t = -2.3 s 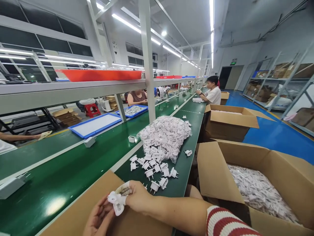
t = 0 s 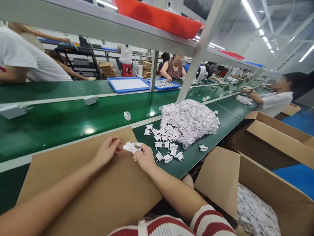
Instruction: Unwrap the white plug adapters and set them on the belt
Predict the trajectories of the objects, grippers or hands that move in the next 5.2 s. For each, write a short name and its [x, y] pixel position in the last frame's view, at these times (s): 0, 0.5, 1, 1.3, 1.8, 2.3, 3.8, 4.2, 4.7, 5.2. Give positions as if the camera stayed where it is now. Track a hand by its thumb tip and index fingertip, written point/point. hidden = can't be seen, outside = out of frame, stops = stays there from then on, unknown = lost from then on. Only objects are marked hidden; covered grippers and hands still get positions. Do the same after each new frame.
white charger housing: [127, 116] [121, 119] [113, 153] [113, 165] [113, 165] [110, 169] hidden [65, 131] stops
white charger housing: hidden hidden hidden hidden [137, 121] [137, 121] [137, 121] [137, 121] [127, 126] [123, 165]
handful of white two-pin plug caps: [130, 147] [129, 149] [127, 155] [126, 156] [127, 159] [113, 166] [130, 170] [131, 173] [143, 166] [142, 165]
left hand: [122, 136]/[121, 138] [123, 121]/[123, 115] [117, 154]/[112, 151] [120, 168]/[118, 161] [120, 167]/[120, 161] [121, 168]/[121, 160] unknown
right hand: [128, 147]/[129, 146] [127, 150]/[130, 147] [132, 157]/[128, 152] [128, 158]/[129, 151] [132, 159]/[128, 152] [124, 165]/[110, 163] [132, 173]/[126, 167] [137, 177]/[129, 172] [139, 172]/[145, 158] [145, 170]/[137, 165]

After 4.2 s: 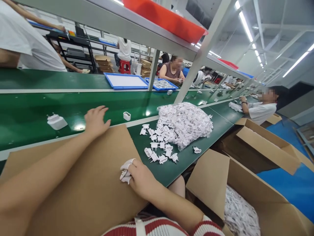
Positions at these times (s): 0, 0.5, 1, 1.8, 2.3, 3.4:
white charger housing: [127, 116] [124, 122] [121, 163] [118, 165] [116, 165] [79, 120]
handful of white two-pin plug caps: [125, 174] [138, 167] [135, 167] [118, 163] [119, 162] [75, 115]
left hand: [113, 121]/[107, 110] [128, 121]/[125, 120] [127, 166]/[126, 160] [126, 167]/[126, 156] [124, 167]/[125, 163] [86, 115]/[79, 119]
right hand: [130, 179]/[122, 173] [134, 173]/[141, 159] [139, 171]/[131, 166] [133, 163]/[120, 156] [130, 164]/[122, 162] [152, 160]/[149, 152]

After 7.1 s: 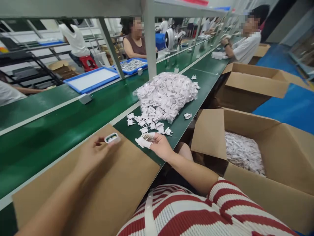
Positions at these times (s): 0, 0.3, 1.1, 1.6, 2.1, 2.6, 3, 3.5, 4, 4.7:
white charger housing: [112, 138] [114, 157] [108, 166] [109, 165] [110, 162] [74, 150] [51, 135] [29, 145] stops
white charger housing: hidden hidden hidden hidden [113, 105] [113, 105] [113, 105] [113, 105] [108, 107] [95, 165]
white two-pin plug cap: [140, 141] [120, 150] [103, 166] [110, 162] [111, 158] [68, 148] [45, 133] [23, 142] stops
left hand: [114, 142]/[107, 140] [126, 161]/[122, 154] [126, 162]/[126, 156] [126, 162]/[125, 157] [123, 163]/[125, 161] [93, 143]/[91, 143] [70, 130]/[64, 135] [100, 116]/[94, 110] [118, 109]/[115, 107] [126, 154]/[123, 145]
right hand: [138, 145]/[139, 139] [130, 152]/[132, 144] [128, 157]/[117, 157] [133, 158]/[123, 159] [131, 159]/[123, 159] [148, 150]/[148, 143] [141, 145]/[137, 141] [141, 146]/[135, 141] [145, 144]/[135, 138] [133, 143]/[135, 138]

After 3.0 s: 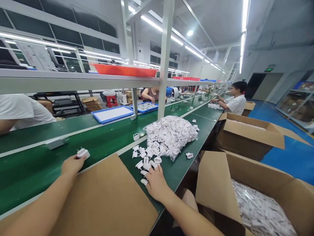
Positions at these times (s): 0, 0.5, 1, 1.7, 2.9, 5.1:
white charger housing: [84, 155] [74, 160] [74, 160] [74, 160] [74, 160] hidden
white charger housing: [136, 136] [136, 136] [131, 139] [112, 186] [111, 194] hidden
white two-pin plug cap: [81, 153] [70, 157] [70, 157] [70, 157] [70, 157] hidden
white two-pin plug cap: hidden hidden [144, 176] [143, 176] [127, 186] hidden
left hand: [89, 153]/[81, 157] [115, 144]/[112, 138] [131, 139]/[128, 138] [130, 187]/[127, 177] [131, 192]/[131, 189] [132, 169]/[133, 159]
right hand: [144, 180]/[141, 174] [145, 181]/[141, 174] [149, 179]/[141, 170] [140, 173]/[142, 170] [133, 185]/[128, 181] [143, 171]/[141, 165]

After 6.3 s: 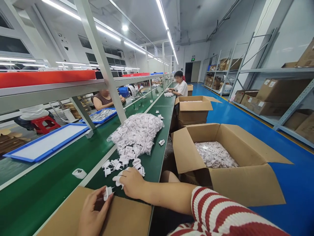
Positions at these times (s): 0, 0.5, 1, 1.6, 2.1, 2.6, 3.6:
white charger housing: [79, 174] [79, 174] [79, 174] [79, 174] [87, 186] [96, 198] outside
white two-pin plug cap: [108, 193] [106, 190] [113, 188] [114, 193] [114, 200] [116, 195] [108, 207]
left hand: [113, 194]/[107, 189] [109, 193]/[109, 187] [109, 199]/[116, 192] [100, 195]/[101, 190] unknown
right hand: [123, 186]/[119, 183] [125, 184]/[123, 182] [122, 187]/[116, 184] [126, 185]/[118, 182] [114, 207]/[115, 198] [116, 197]/[116, 195] [112, 207]/[105, 198]

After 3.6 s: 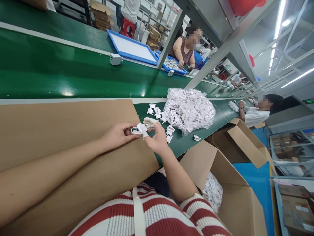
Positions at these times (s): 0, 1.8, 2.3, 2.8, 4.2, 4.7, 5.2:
white charger housing: [136, 130] hidden hidden hidden hidden outside hidden
white charger housing: hidden [195, 90] [195, 90] [195, 90] [195, 90] [174, 101] [150, 114]
white two-pin plug cap: hidden [143, 123] [143, 121] [142, 124] [141, 131] [139, 135] [154, 130]
right hand: [143, 131]/[144, 120] [145, 130]/[148, 127] [144, 129]/[148, 127] [140, 131]/[145, 131] [140, 134]/[142, 130] [142, 138]/[141, 131] [157, 130]/[154, 127]

